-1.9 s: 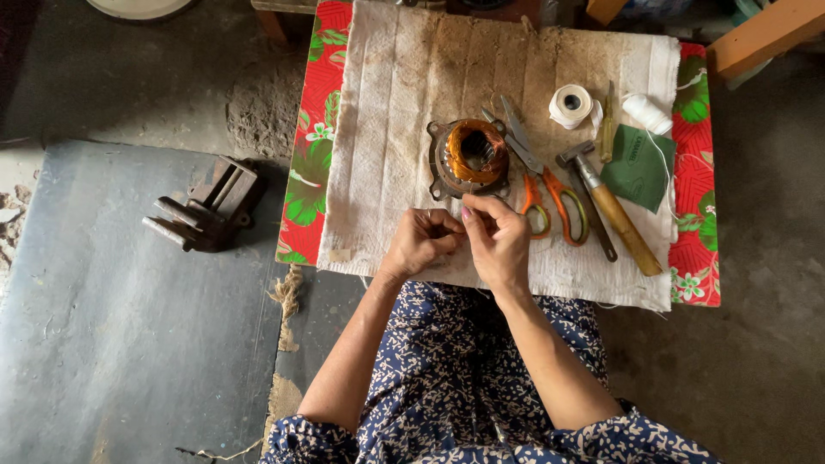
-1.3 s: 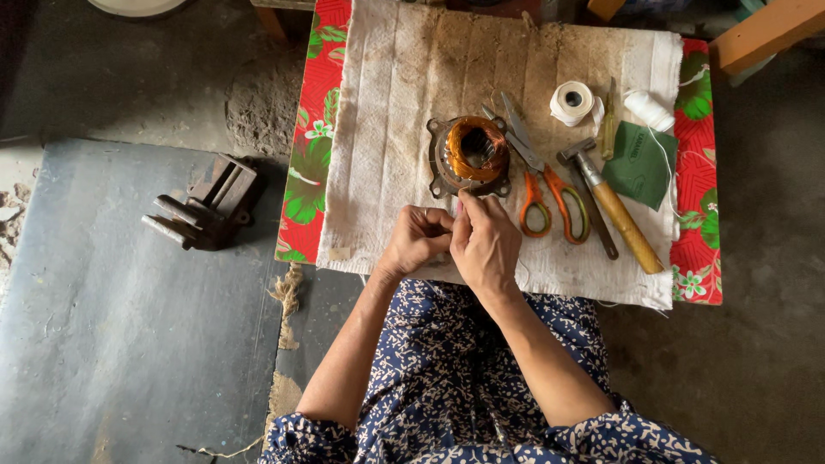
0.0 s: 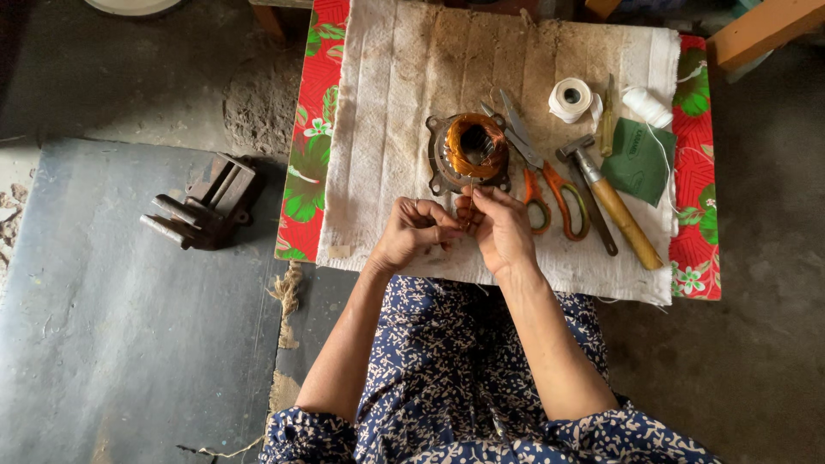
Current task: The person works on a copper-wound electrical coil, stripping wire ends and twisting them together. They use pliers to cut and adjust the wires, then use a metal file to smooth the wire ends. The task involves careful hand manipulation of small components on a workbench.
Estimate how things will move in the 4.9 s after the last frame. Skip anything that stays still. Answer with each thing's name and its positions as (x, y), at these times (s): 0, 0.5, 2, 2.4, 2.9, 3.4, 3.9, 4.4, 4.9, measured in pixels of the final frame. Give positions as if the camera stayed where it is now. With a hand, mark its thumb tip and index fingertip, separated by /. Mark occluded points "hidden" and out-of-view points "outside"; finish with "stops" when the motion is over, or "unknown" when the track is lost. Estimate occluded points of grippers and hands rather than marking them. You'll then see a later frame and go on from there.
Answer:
left hand: (453, 231)/(455, 228) (448, 231)/(449, 226) (456, 241)/(457, 239) (450, 245)/(459, 237) (449, 240)/(454, 230) (452, 244)/(455, 234) (453, 244)/(456, 234) (437, 232)/(434, 229) (454, 246)/(458, 244)
right hand: (477, 194)/(470, 192) (473, 198)/(475, 193) (459, 205)/(461, 204) (464, 192)/(468, 196) (474, 191)/(473, 195) (466, 200)/(468, 194) (462, 204)/(466, 203) (490, 209)/(487, 197) (480, 203)/(474, 197)

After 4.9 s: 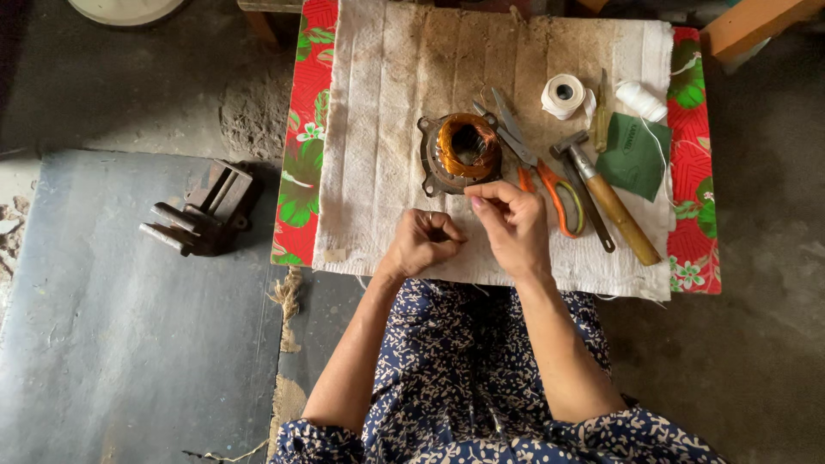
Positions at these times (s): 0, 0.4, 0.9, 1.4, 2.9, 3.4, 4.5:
left hand: (452, 245)/(456, 244) (454, 240)/(452, 242) (457, 247)/(458, 241) (454, 249)/(455, 241) (415, 224)/(408, 217) (468, 251)/(474, 239) (458, 199)/(456, 201)
right hand: (477, 202)/(471, 196) (445, 216)/(446, 209) (465, 187)/(464, 195) (456, 193)/(459, 197) (479, 201)/(476, 195) (464, 204)/(462, 198) (475, 205)/(475, 199)

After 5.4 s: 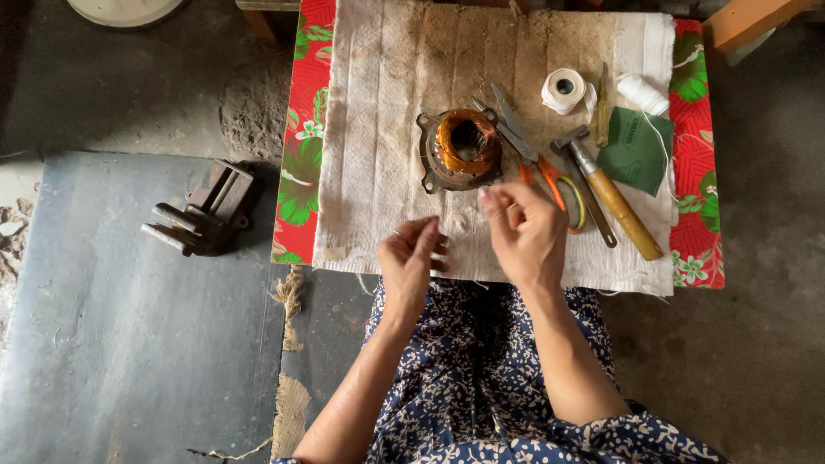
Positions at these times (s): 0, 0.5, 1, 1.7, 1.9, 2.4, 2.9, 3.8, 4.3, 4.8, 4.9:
left hand: (435, 227)/(439, 221) (452, 200)/(450, 200) (471, 236)/(468, 248) (453, 199)/(452, 202) (454, 219)/(459, 216) (488, 250)/(512, 235) (435, 179)/(436, 185) (411, 199)/(411, 204) stops
right hand: (487, 196)/(490, 200) (475, 200)/(472, 198) (443, 217)/(446, 211) (467, 203)/(466, 199) (461, 204)/(459, 200) (407, 245)/(417, 234) (469, 193)/(466, 193) (459, 179)/(465, 156) (462, 166)/(463, 156) (454, 179)/(459, 157) (452, 173)/(455, 162)

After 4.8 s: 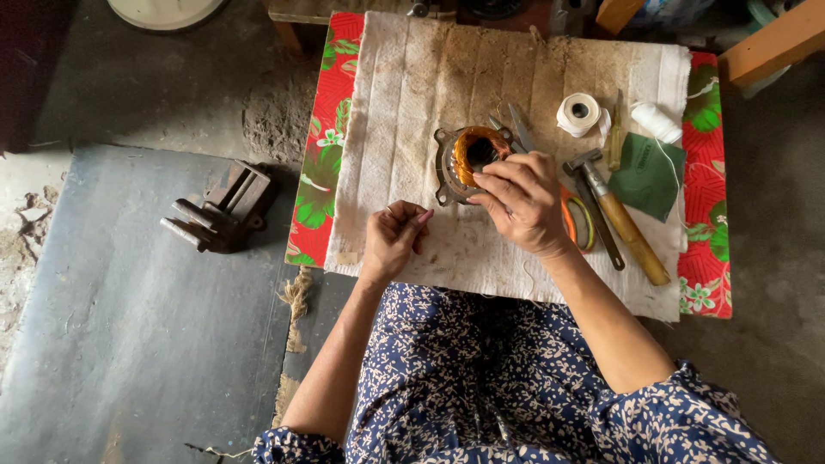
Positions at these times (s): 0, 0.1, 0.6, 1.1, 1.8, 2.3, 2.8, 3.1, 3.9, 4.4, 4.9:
flat metal file: (598, 219) (598, 219) (598, 219) (598, 219) (598, 219) (598, 219) (598, 219) (598, 219) (598, 219) (598, 219) (587, 203)
left hand: (427, 214)/(427, 220) (427, 214)/(427, 219) (428, 214)/(429, 220) (430, 215)/(431, 220) (422, 202)/(417, 210) (472, 199)/(464, 197) (445, 196)/(445, 193) (435, 211)/(433, 215) (427, 231)/(436, 236) (411, 236)/(414, 237) (411, 200)/(427, 210)
right hand: (472, 198)/(478, 178) (470, 192)/(474, 182) (474, 185)/(479, 180) (480, 178)/(484, 181) (512, 196)/(511, 194) (500, 192)/(500, 194) (511, 195)/(506, 198) (529, 201)/(525, 207) (488, 220)/(482, 196) (532, 220)/(529, 211) (571, 201)/(588, 192)

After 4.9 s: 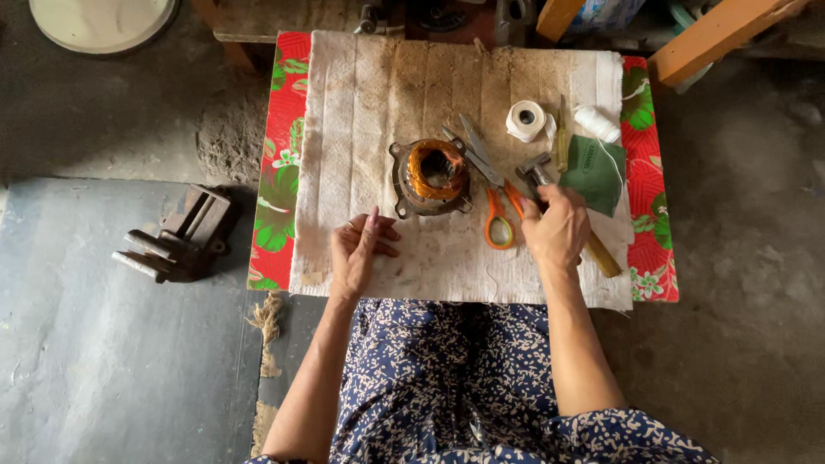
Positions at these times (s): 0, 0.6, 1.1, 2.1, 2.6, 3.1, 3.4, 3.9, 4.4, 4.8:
flat metal file: (543, 202) (541, 203) (520, 232) (515, 280) (493, 206) (478, 210) (478, 213) (479, 222) (468, 237) (473, 270)
left hand: (374, 215)/(391, 223) (376, 212)/(395, 224) (373, 218)/(379, 212) (431, 308)/(440, 286) (329, 212)/(383, 192) (328, 217)/(389, 195) (328, 221)/(389, 200) (333, 231)/(391, 209) (338, 247)/(398, 223) (337, 280)/(394, 257)
right hand: (528, 202)/(542, 192) (537, 211)/(547, 198) (520, 221)/(525, 220) (502, 288)/(486, 291) (448, 211)/(452, 195) (435, 212)/(439, 204) (434, 214)/(437, 203) (435, 225)/(436, 216) (440, 241)/(439, 230) (442, 275)/(440, 264)

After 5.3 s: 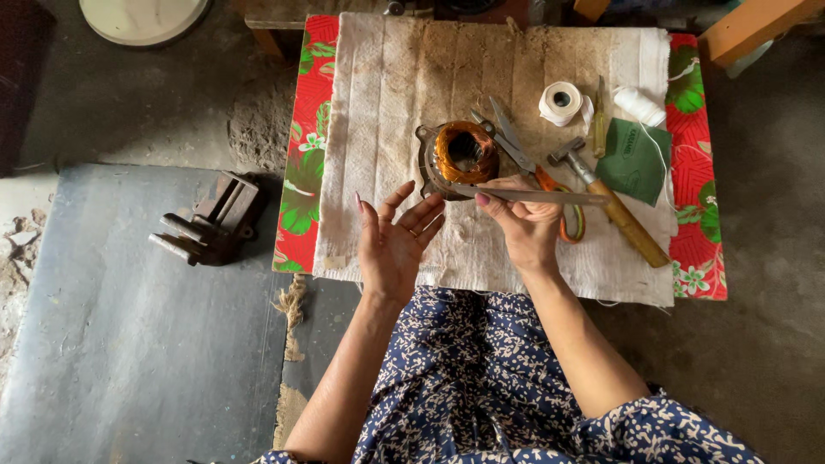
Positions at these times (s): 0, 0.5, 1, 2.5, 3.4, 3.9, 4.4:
flat metal file: (531, 196) (513, 196) (514, 209) (514, 204) (513, 231) (528, 267) (513, 201)
left hand: (360, 203)/(413, 184) (364, 205)/(419, 185) (361, 214)/(419, 198) (373, 205)/(420, 195) (367, 231)/(421, 222) (359, 262)/(413, 252) (370, 210)/(418, 198)
right hand: (481, 201)/(485, 191) (465, 200)/(468, 187) (467, 207)/(471, 197) (465, 208)/(470, 198) (467, 235)/(469, 226) (477, 270)/(477, 264) (467, 207)/(471, 197)

